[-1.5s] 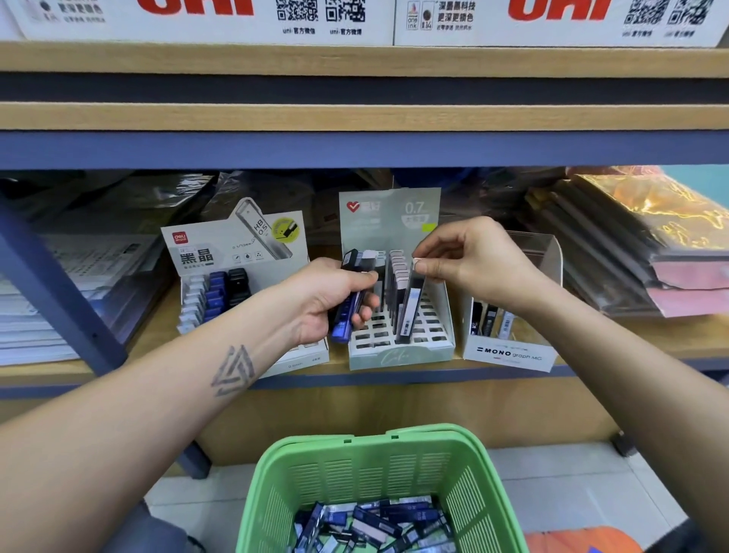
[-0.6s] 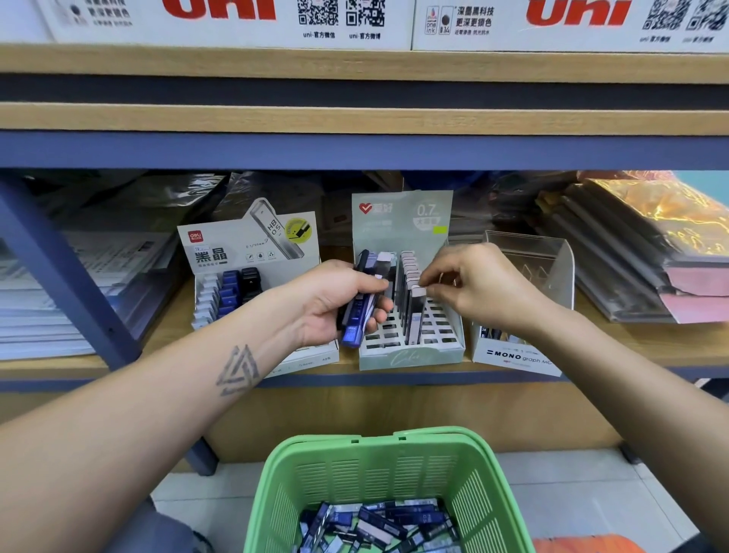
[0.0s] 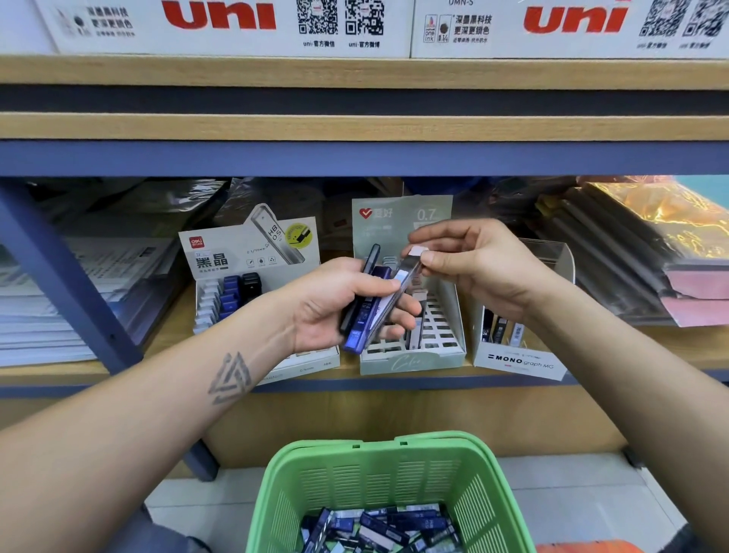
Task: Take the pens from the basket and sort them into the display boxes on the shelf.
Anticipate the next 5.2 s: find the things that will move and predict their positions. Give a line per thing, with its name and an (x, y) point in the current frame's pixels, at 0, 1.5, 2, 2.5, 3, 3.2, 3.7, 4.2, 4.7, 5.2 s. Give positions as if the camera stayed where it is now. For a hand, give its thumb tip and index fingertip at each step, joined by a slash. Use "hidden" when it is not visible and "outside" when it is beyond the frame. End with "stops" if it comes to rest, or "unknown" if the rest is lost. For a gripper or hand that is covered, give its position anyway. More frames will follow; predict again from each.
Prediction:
pink-capped lead refill case: (395, 292) (431, 275) (423, 276) (425, 274) hidden hidden hidden hidden hidden hidden
black HB lead case: (360, 287) (349, 291) (351, 303) (361, 296) (355, 286) (338, 286) (279, 283) (267, 309) (261, 328) (255, 327)
blue HB lead case: (367, 314) (347, 317) (346, 326) (353, 336) (320, 328) (289, 322) (227, 312) (175, 296) (180, 303) (180, 301)
left hand: (401, 293)/(410, 291) (382, 295)/(379, 293) (385, 298)/(378, 298) (390, 294)/(393, 288) (357, 291)/(362, 295) (323, 291)/(330, 298) (268, 310)/(263, 289) (183, 270)/(195, 278) (189, 278)/(200, 279) (186, 276)/(199, 279)
right hand: (424, 261)/(413, 245) (437, 258)/(437, 250) (431, 257)/(421, 252) (409, 237)/(397, 223) (382, 265)/(378, 255) (365, 266)/(363, 256) (304, 276)/(298, 256) (265, 287)/(256, 273) (262, 307)/(249, 298) (258, 306)/(246, 298)

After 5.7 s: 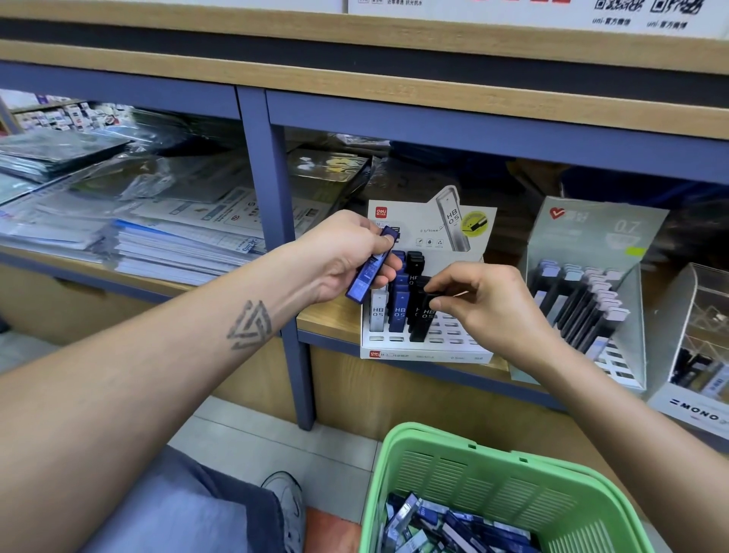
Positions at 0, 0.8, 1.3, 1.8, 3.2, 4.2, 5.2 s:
blue HB lead case: (372, 266) (374, 266) (375, 265) (377, 262) (381, 259) (383, 261) (399, 252)
left hand: (387, 244)/(390, 247) (390, 245)/(396, 248) (390, 243)/(391, 249) (391, 242)/(394, 245) (396, 239)/(398, 240) (398, 240)/(398, 243) (417, 226)/(422, 231)
right hand: (434, 302)/(426, 292) (430, 304)/(417, 297) (450, 276)/(420, 259) (441, 275)/(419, 264) (427, 280)/(419, 278) (420, 283)/(417, 283) (460, 258)/(455, 255)

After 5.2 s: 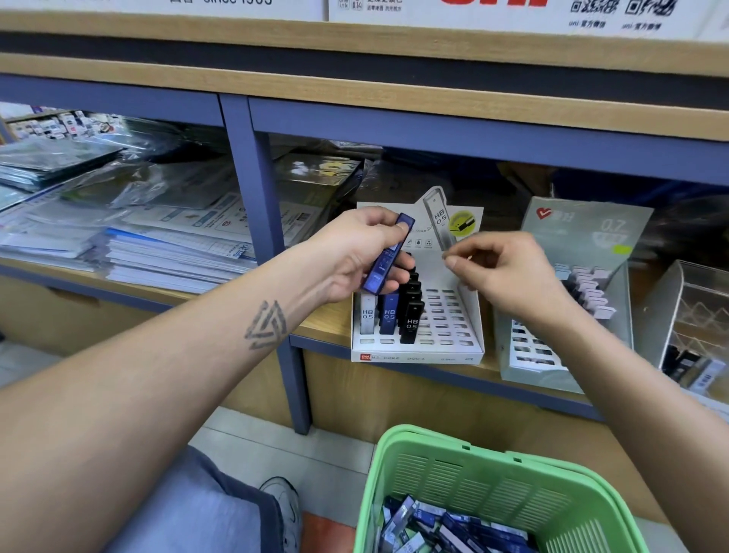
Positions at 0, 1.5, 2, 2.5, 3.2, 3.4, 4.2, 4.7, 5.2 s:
blue HB lead case: (387, 254) (465, 273) (437, 269) (425, 267) (419, 272) (419, 270) stops
left hand: (405, 229)/(410, 234) (417, 260)/(419, 260) (432, 312)/(418, 260) (428, 313)/(416, 257) (425, 313)/(417, 256) (425, 314)/(415, 256) (495, 404)/(498, 392) outside/(452, 546) outside
right hand: (448, 259)/(444, 257) (469, 254)/(476, 238) (448, 255)/(444, 236) (436, 258)/(432, 244) (437, 259)/(419, 248) (440, 256)/(422, 240) (517, 418)/(506, 424) outside/(508, 544) outside

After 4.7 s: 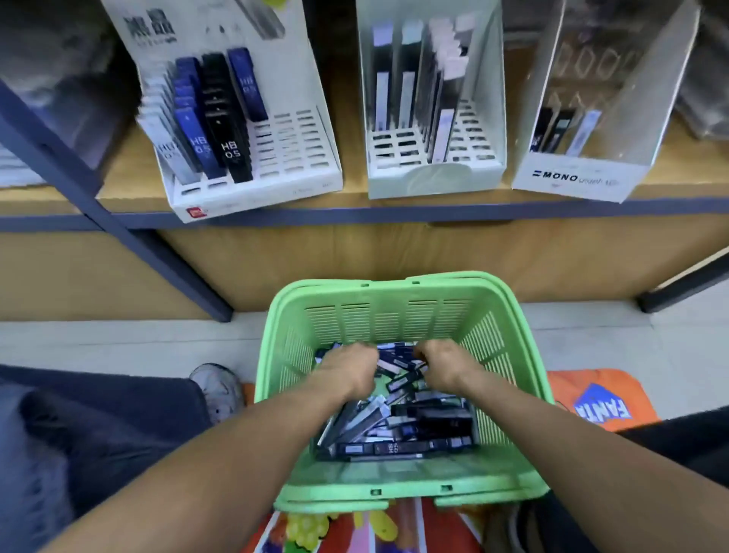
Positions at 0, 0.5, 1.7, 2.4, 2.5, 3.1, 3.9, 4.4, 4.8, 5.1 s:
bunch of lead refill cases: hidden hidden hidden (370, 385) (372, 375) (370, 330) (375, 317) (334, 319) (375, 339) (376, 332)
small pale pink lead case: hidden hidden hidden (412, 374) (412, 370) (448, 315) hidden hidden hidden hidden
left hand: (363, 382)/(367, 374) (381, 461)/(374, 402) (393, 453)/(390, 436) (391, 379)/(389, 365) (394, 371)/(391, 354) (405, 324)/(398, 312) (394, 306)/(381, 295) (349, 306)/(340, 300) (409, 311)/(389, 331) (401, 320)/(385, 315)
right hand: (433, 372)/(420, 358) (445, 446)/(416, 376) (437, 415)/(417, 386) (428, 377)/(410, 358) (430, 381)/(406, 359) (452, 323)/(427, 302) (385, 390)/(381, 375) (410, 411)/(415, 413) (393, 370)/(394, 366) (378, 380)/(379, 358)

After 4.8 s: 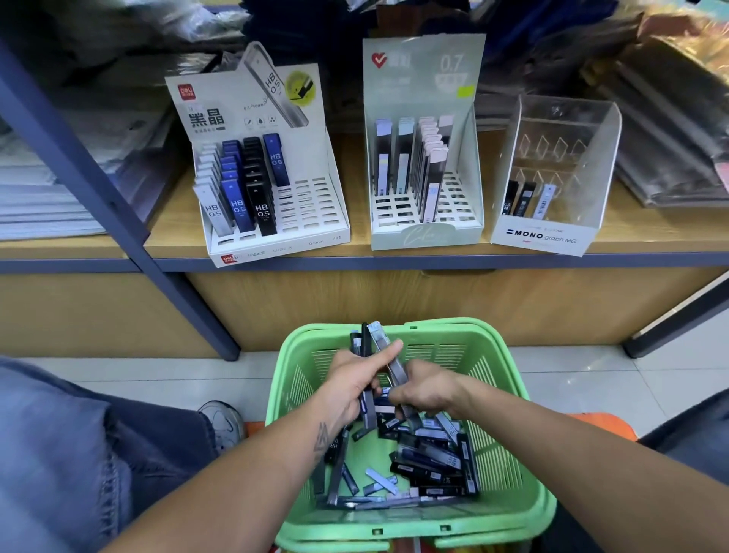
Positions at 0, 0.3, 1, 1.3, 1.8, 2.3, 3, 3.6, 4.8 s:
bunch of lead refill cases: (375, 371) (375, 364) (368, 367) (385, 352) (445, 289) (495, 234) (501, 236) (502, 217) (485, 229)
small pale pink lead case: hidden hidden (420, 363) (428, 335) (511, 220) (589, 184) (573, 200) (582, 195) (582, 195)
left hand: (406, 343)/(387, 363) (398, 353)/(384, 348) (387, 357)/(387, 356) (409, 353)/(396, 342) (474, 290)/(473, 279) (520, 242)/(521, 231) (531, 241)/(529, 226) (533, 221)/(537, 215) (524, 225)/(513, 229)
right hand: (391, 400)/(392, 396) (377, 408)/(378, 388) (425, 375)/(403, 355) (441, 356)/(422, 341) (535, 221)/(525, 211) (591, 172)/(585, 157) (581, 190)/(565, 185) (560, 184)/(552, 179) (551, 231)/(557, 209)

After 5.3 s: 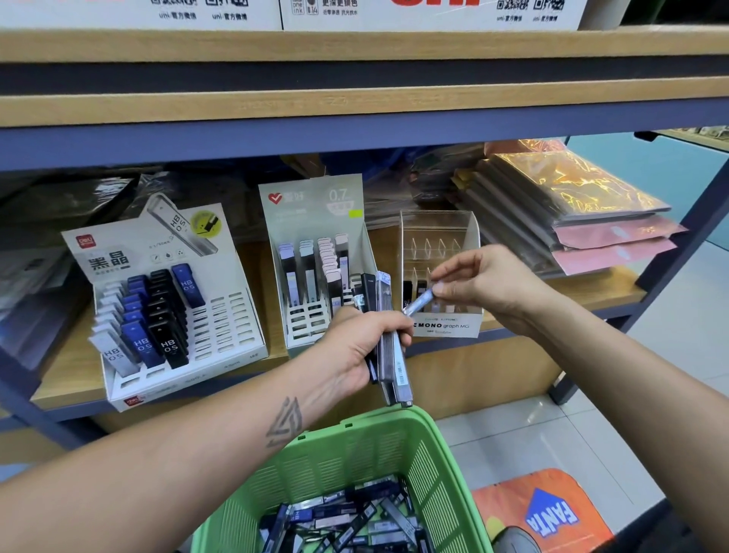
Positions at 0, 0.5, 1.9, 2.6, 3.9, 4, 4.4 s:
bunch of lead refill cases: (385, 336) (387, 347) (382, 348) (370, 345) (273, 303) (279, 296) (288, 279)
small light blue lead case: (419, 302) (441, 282) hidden hidden (432, 294) stops
blue-capped lead refill case: hidden hidden (385, 333) (391, 322) (363, 267) (360, 257) (364, 250)
left hand: (412, 331)/(402, 330) (414, 342)/(410, 341) (415, 338)/(405, 335) (399, 299)/(400, 322) (300, 271)/(295, 278) (304, 263)/(299, 271) (312, 245)/(310, 253)
right hand: (437, 296)/(436, 281) (447, 270)/(444, 257) (413, 282)/(411, 281) (401, 281)/(402, 280) (369, 230)/(361, 220) (367, 224)/(359, 216) (372, 222)/(365, 211)

